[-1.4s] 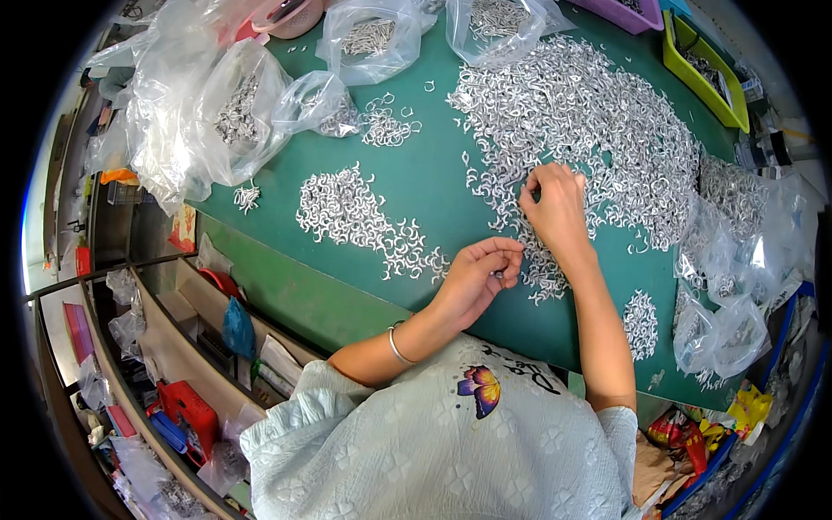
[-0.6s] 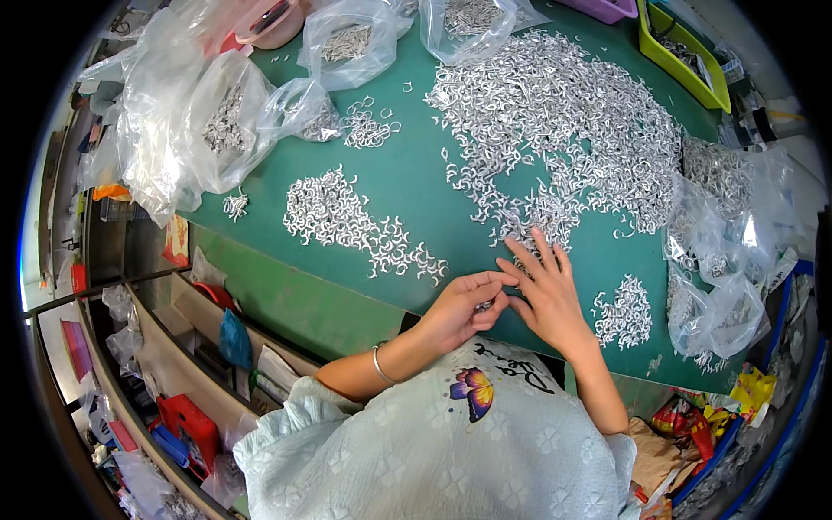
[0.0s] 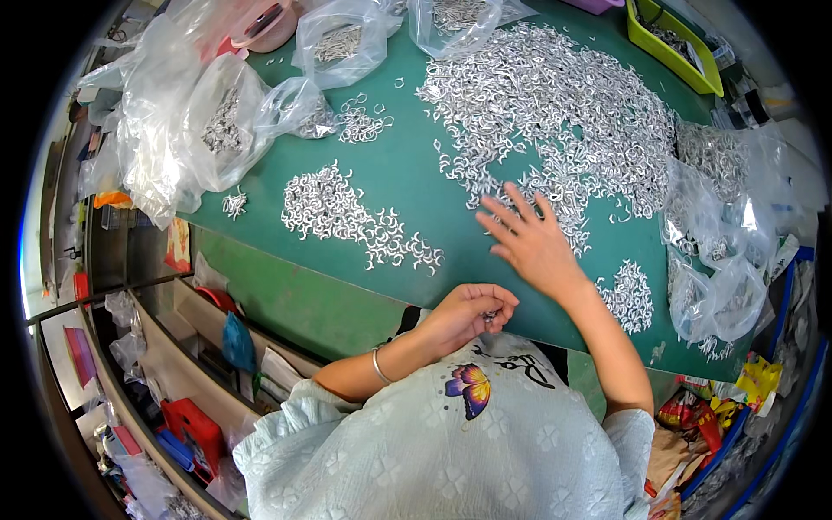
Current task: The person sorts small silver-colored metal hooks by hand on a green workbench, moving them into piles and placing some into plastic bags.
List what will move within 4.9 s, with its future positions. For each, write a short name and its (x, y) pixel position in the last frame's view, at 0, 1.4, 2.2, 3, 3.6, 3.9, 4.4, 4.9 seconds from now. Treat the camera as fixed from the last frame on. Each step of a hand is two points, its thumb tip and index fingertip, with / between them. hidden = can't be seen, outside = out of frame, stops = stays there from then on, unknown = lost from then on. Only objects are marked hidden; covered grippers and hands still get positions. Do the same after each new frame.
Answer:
handful of silver metal hooks: (490, 315) (491, 285) (676, 291) (683, 292) hidden hidden hidden hidden
left hand: (501, 301)/(514, 303) (478, 257)/(514, 255) (699, 285)/(697, 291) (627, 268)/(638, 259) (554, 261)/(575, 235) (534, 200)/(552, 184) (495, 258)/(516, 233) (519, 282)/(541, 263)
right hand: (496, 247)/(484, 215) (503, 301)/(499, 277) (592, 325)/(597, 316) (630, 334)/(640, 323) (576, 282)/(602, 250) (512, 264)/(538, 224) (555, 286)/(573, 249) (580, 288)/(592, 255)

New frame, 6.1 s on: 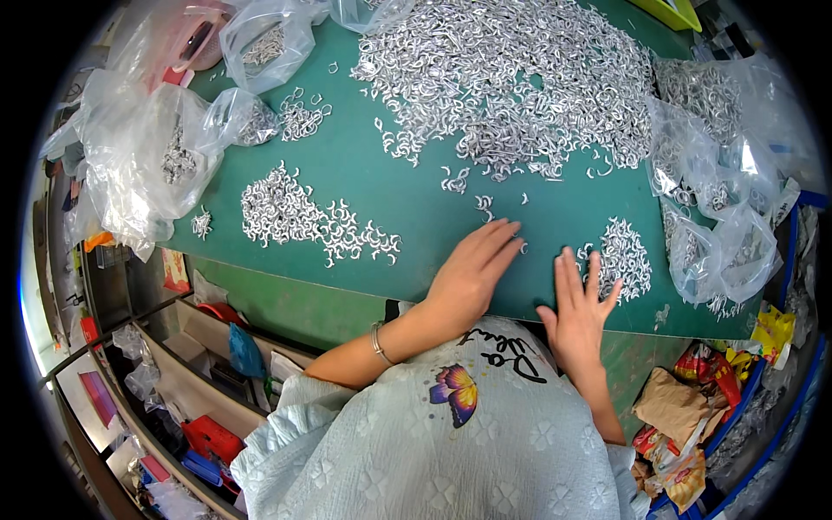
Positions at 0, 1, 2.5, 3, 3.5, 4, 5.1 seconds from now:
left hand: (496, 267)/(518, 242) (469, 278)/(476, 263) (443, 239)/(452, 204) (452, 241)/(461, 213) (450, 238)/(461, 206) (446, 252)/(455, 219) (451, 278)/(459, 263)
right hand: (538, 308)/(559, 260) (499, 298)/(500, 246) (506, 261)/(506, 208) (502, 297)/(498, 246) (508, 286)/(502, 235) (492, 300)/(481, 251) (510, 268)/(498, 233)

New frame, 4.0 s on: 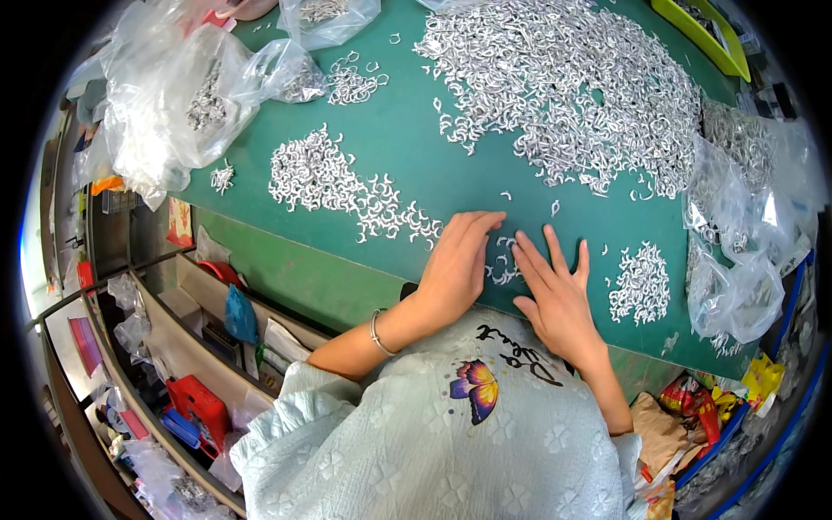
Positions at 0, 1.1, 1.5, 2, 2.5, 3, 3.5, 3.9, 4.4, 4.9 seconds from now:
small cluster of silver hooks: (503, 269) (508, 270) (480, 250) (446, 226) hidden hidden hidden hidden hidden hidden
left hand: (484, 246)/(501, 215) (483, 273)/(495, 260) (501, 295)/(519, 280) (448, 243)/(456, 230) (517, 160)/(543, 116) (498, 238)/(538, 190) (514, 261)/(534, 232) (508, 271)/(525, 248) (510, 272)/(515, 244) (507, 273)/(511, 252)
right hand: (518, 301)/(516, 251) (542, 272)/(536, 236) (589, 290)/(608, 254) (526, 279)/(535, 225) (554, 185)/(573, 139) (542, 247)/(560, 196) (560, 275)/(563, 233) (555, 282)/(564, 241) (544, 290)/(556, 247) (540, 308)/(556, 260)

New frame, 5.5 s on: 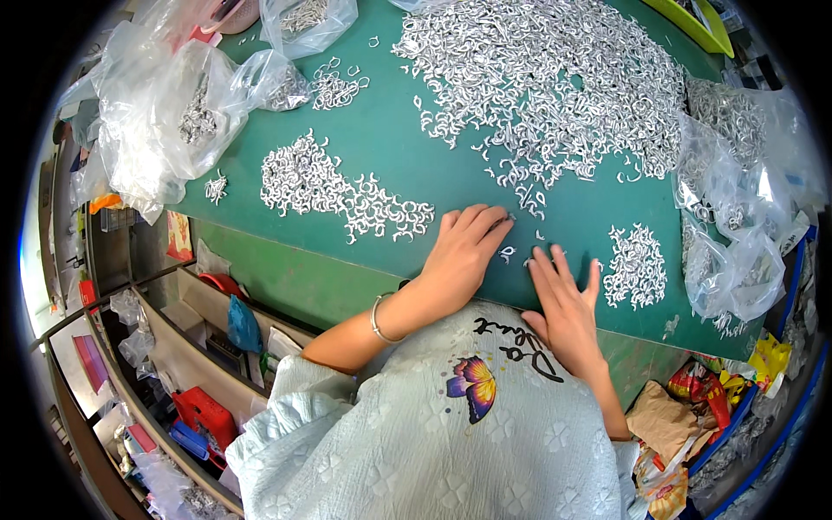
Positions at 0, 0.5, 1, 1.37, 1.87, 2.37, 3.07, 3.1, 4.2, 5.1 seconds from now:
small silver metal hook: hidden hidden hidden hidden hidden hidden hidden hidden (457, 233) (583, 251)
left hand: (485, 248)/(510, 221) (503, 283)/(513, 262) (485, 255)/(502, 241) (491, 259)/(501, 246) (512, 261)/(536, 245) (518, 278)/(541, 254) (455, 249)/(467, 232) (450, 245)/(460, 228) (457, 240)/(460, 221) (561, 253)/(585, 245)
right hand: (522, 318)/(532, 263) (521, 318)/(530, 267) (504, 324)/(502, 277) (510, 325)/(512, 278) (521, 322)/(536, 268) (552, 315)/(580, 258) (514, 288)/(533, 230) (513, 293)/(531, 235) (501, 270)/(513, 220) (513, 284)/(526, 254)

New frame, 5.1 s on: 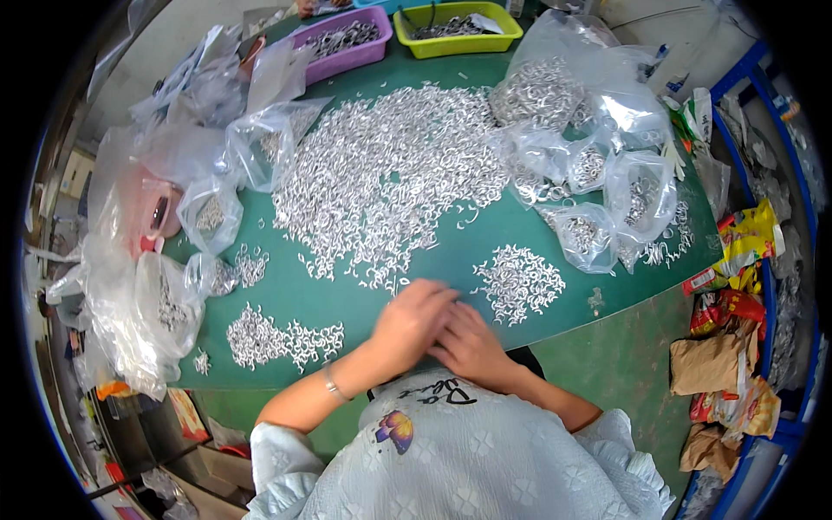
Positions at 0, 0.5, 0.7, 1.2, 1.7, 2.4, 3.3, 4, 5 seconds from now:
small silver metal hook: (455, 299) (569, 157) hidden hidden hidden hidden hidden hidden hidden
small silver metal hook: hidden hidden hidden hidden hidden hidden (419, 316) (305, 187) hidden
left hand: (441, 311)/(451, 295) (563, 164)/(568, 157) (468, 207)/(477, 196) (389, 334)/(384, 319) (380, 344)/(372, 324) (413, 332)/(398, 305) (389, 340)/(385, 326) (393, 338)/(389, 324) (403, 316)/(400, 296)
right hand: (430, 352)/(426, 325) (431, 349)/(429, 335) (444, 337)/(440, 323) (435, 345)/(427, 317) (413, 357)/(404, 314) (423, 325)/(409, 296) (425, 321)/(419, 309) (310, 197)/(307, 194) (442, 323)/(429, 285)

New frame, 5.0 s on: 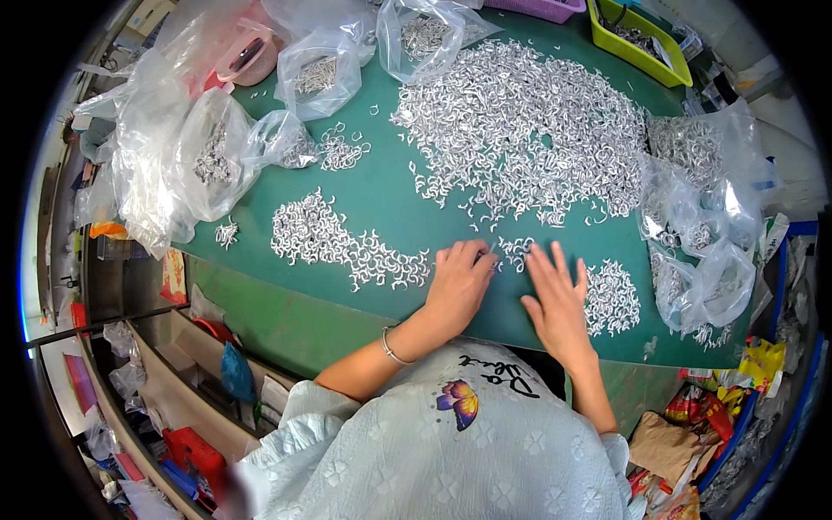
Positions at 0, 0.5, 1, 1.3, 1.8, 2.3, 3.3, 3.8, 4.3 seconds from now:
small silver metal hook: hidden hidden hidden (491, 295) (491, 295) (491, 295) (488, 303) (689, 238) hidden
left hand: (485, 276)/(495, 256) (499, 302)/(514, 285) (483, 308)/(494, 286) (486, 312)/(488, 276) (480, 297)/(487, 280) (468, 307)/(469, 289) (473, 308)/(483, 296) (476, 301)/(484, 287) (486, 290)/(494, 268)
right hand: (522, 301)/(530, 260) (522, 297)/(528, 258) (515, 324)/(523, 281) (500, 348)/(499, 308) (494, 344)/(490, 315) (503, 318)/(502, 288) (497, 311)/(499, 303) (682, 245)/(688, 235) (521, 305)/(529, 264)

